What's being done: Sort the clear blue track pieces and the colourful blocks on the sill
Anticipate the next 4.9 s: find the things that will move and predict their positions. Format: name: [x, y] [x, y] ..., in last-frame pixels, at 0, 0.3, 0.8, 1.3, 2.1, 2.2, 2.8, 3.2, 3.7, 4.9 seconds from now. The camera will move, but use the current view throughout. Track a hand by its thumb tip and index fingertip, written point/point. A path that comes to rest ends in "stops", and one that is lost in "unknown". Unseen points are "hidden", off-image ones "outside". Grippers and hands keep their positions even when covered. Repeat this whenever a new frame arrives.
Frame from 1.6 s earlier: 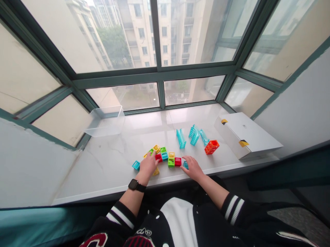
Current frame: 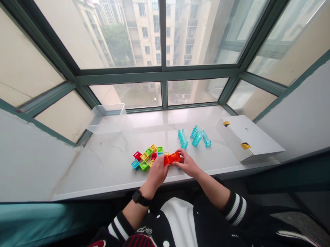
cluster of colourful blocks: [150, 157] [150, 157] [150, 157] [159, 156] [148, 158] [148, 159] [146, 159] [145, 159] [144, 161] [140, 159]
red block stack: [177, 159] [177, 159] [177, 159] [175, 157] [163, 155] [162, 156] [159, 149] [155, 146] [150, 146] [131, 151]
orange block stack: [172, 158] [170, 167] [161, 161] [141, 170] [141, 170] [141, 170] [141, 170] [141, 170] [141, 170] [134, 179]
left hand: [168, 164]/[166, 155] [147, 149]/[143, 143] [148, 148]/[148, 149] [153, 150]/[153, 145] [141, 155]/[145, 152] [141, 156]/[145, 152] [142, 158]/[144, 153] [144, 158]/[144, 154] [145, 157]/[145, 153] [139, 163]/[138, 158]
right hand: [175, 163]/[177, 153] [167, 173]/[167, 162] [161, 170]/[159, 159] [175, 164]/[175, 154] [165, 164]/[165, 153] [164, 164]/[164, 154] [167, 152]/[164, 146] [164, 149]/[161, 144] [159, 149]/[156, 144] [158, 154]/[157, 145]

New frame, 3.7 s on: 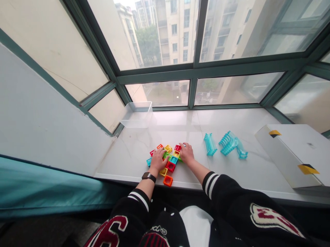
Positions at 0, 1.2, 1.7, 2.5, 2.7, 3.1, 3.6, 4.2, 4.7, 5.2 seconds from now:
cluster of colourful blocks: [168, 161] [164, 157] [159, 156] [143, 157] [144, 160] stops
red block stack: [178, 148] [161, 150] stops
orange block stack: [168, 180] [159, 177] [151, 177] [142, 177] stops
straight clear blue track pieces: [210, 144] [210, 144] [210, 144] [210, 144] [210, 144] [207, 142] [199, 155] [199, 161] [198, 156] [207, 169]
left hand: [168, 156]/[167, 152] [161, 161]/[160, 155] [179, 156]/[174, 147] [160, 157]/[157, 150] [174, 163]/[172, 155] [181, 169]/[182, 162] [186, 167]/[184, 160] [187, 168]/[185, 158] [202, 159]/[199, 156] [213, 136]/[214, 141]
right hand: [181, 150]/[179, 144] [181, 155]/[180, 146] [227, 175]/[225, 169] [226, 176]/[225, 170] [223, 167]/[221, 159] [204, 144]/[212, 133] [201, 163]/[203, 151] [200, 165]/[203, 164] [195, 168]/[197, 162] [234, 134]/[236, 135]

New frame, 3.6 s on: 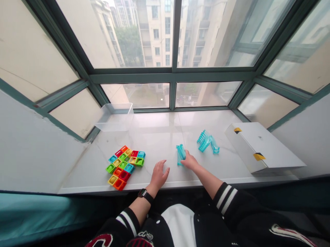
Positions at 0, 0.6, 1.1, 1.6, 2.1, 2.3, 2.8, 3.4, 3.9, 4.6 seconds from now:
straight clear blue track pieces: [180, 154] [180, 161] [179, 156] [191, 165] stops
curved clear blue track pieces: [204, 141] [204, 141] [204, 141] [204, 141] [199, 142] [192, 141] [169, 163] [167, 165] [175, 164] [175, 164]
left hand: [168, 168]/[166, 161] [170, 169]/[167, 159] [181, 158]/[179, 155] [192, 136]/[193, 140] [198, 136]/[199, 138] [189, 136]/[191, 139] [166, 154]/[168, 157] [167, 155]/[165, 158] [166, 150]/[164, 154] [172, 148]/[171, 153]
right hand: [182, 162]/[184, 150] [181, 164]/[184, 163] [176, 168]/[178, 161] [209, 133]/[210, 133] [197, 138]/[196, 139] [190, 138]/[190, 139] [168, 160]/[167, 157] [173, 160]/[175, 153] [172, 156]/[173, 150] [173, 158]/[174, 157]

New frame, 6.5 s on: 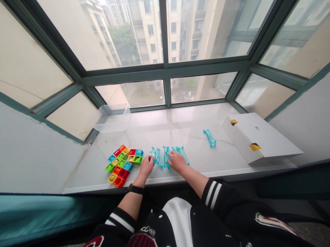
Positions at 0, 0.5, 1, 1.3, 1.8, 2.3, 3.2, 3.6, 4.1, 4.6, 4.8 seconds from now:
straight clear blue track pieces: [183, 155] [183, 155] [183, 155] [183, 155] [183, 155] [183, 155] [183, 155] [183, 155] [179, 161] stops
curved clear blue track pieces: [162, 157] [164, 156] [168, 155] [169, 154] [169, 156] [166, 157] [161, 155] [164, 156] [167, 156] stops
wavy clear blue track piece: [209, 138] [209, 138] [208, 134] [204, 137] [175, 144] [174, 147] [166, 150] [173, 144] [177, 150] [174, 146] [169, 148]
left hand: [153, 157]/[154, 160] [160, 158]/[160, 161] [164, 159]/[165, 154] [166, 160]/[167, 153] [169, 162]/[166, 152] [168, 164]/[165, 154] [162, 155]/[160, 151] [164, 158]/[162, 153] [166, 158]/[165, 151] [171, 160]/[172, 151] [172, 162]/[169, 153]
right hand: [168, 160]/[167, 155] [167, 162]/[165, 157] [206, 139]/[211, 133] [205, 143]/[207, 140] [177, 154]/[180, 150] [174, 157]/[179, 153] [164, 155]/[167, 156] [170, 150]/[172, 153] [178, 156]/[181, 150] [179, 154]/[179, 146] [175, 153]/[172, 145]

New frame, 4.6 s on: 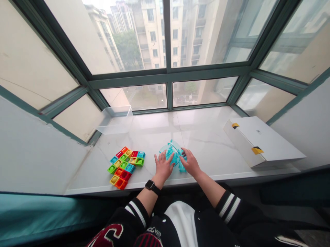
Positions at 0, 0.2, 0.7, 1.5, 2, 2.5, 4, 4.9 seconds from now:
straight clear blue track pieces: [182, 163] [182, 164] [182, 161] [169, 161] [163, 162] [170, 161] [170, 161] [174, 161]
curved clear blue track pieces: [171, 156] [170, 155] [170, 157] [158, 159] [152, 160] [155, 160] [155, 160] [163, 160]
wavy clear blue track piece: [176, 148] [171, 151] hidden hidden hidden hidden hidden [166, 156]
left hand: [173, 163]/[174, 153] [173, 164]/[171, 155] [169, 162]/[164, 152] [155, 159]/[153, 152] [150, 160]/[147, 153] [149, 162]/[146, 154] [144, 165]/[143, 160] [158, 161]/[154, 153]
right hand: [181, 156]/[181, 148] [177, 155]/[174, 148] [182, 154]/[183, 146] [169, 157]/[169, 151] [163, 157]/[164, 152] [180, 157]/[181, 151] [192, 165]/[190, 158] [174, 162]/[175, 154]

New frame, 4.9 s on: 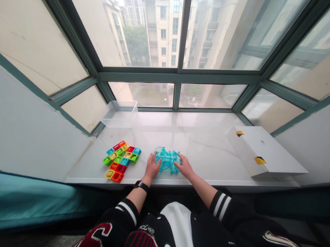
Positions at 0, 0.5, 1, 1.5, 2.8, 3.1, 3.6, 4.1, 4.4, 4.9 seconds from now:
straight clear blue track pieces: [175, 162] [182, 167] stops
curved clear blue track pieces: [165, 159] [171, 163] [170, 165] [172, 165] [174, 162] stops
wavy clear blue track piece: [168, 156] [174, 159] [172, 159] [174, 156] [187, 162] [209, 147] [215, 146] stops
left hand: [160, 160]/[156, 152] [165, 162]/[162, 153] [164, 161]/[163, 154] [167, 161]/[164, 151] [172, 158]/[170, 150] [157, 158]/[155, 155] [151, 165]/[149, 163] [153, 166]/[151, 165] [153, 167]/[152, 166] [156, 167]/[153, 164]
right hand: [175, 163]/[177, 154] [184, 167]/[185, 158] [182, 164]/[181, 156] [183, 163]/[182, 156] [196, 170]/[195, 163] [213, 157]/[215, 156] [215, 153]/[220, 153] [214, 154]/[219, 153] [214, 154]/[218, 154] [213, 160]/[221, 156]

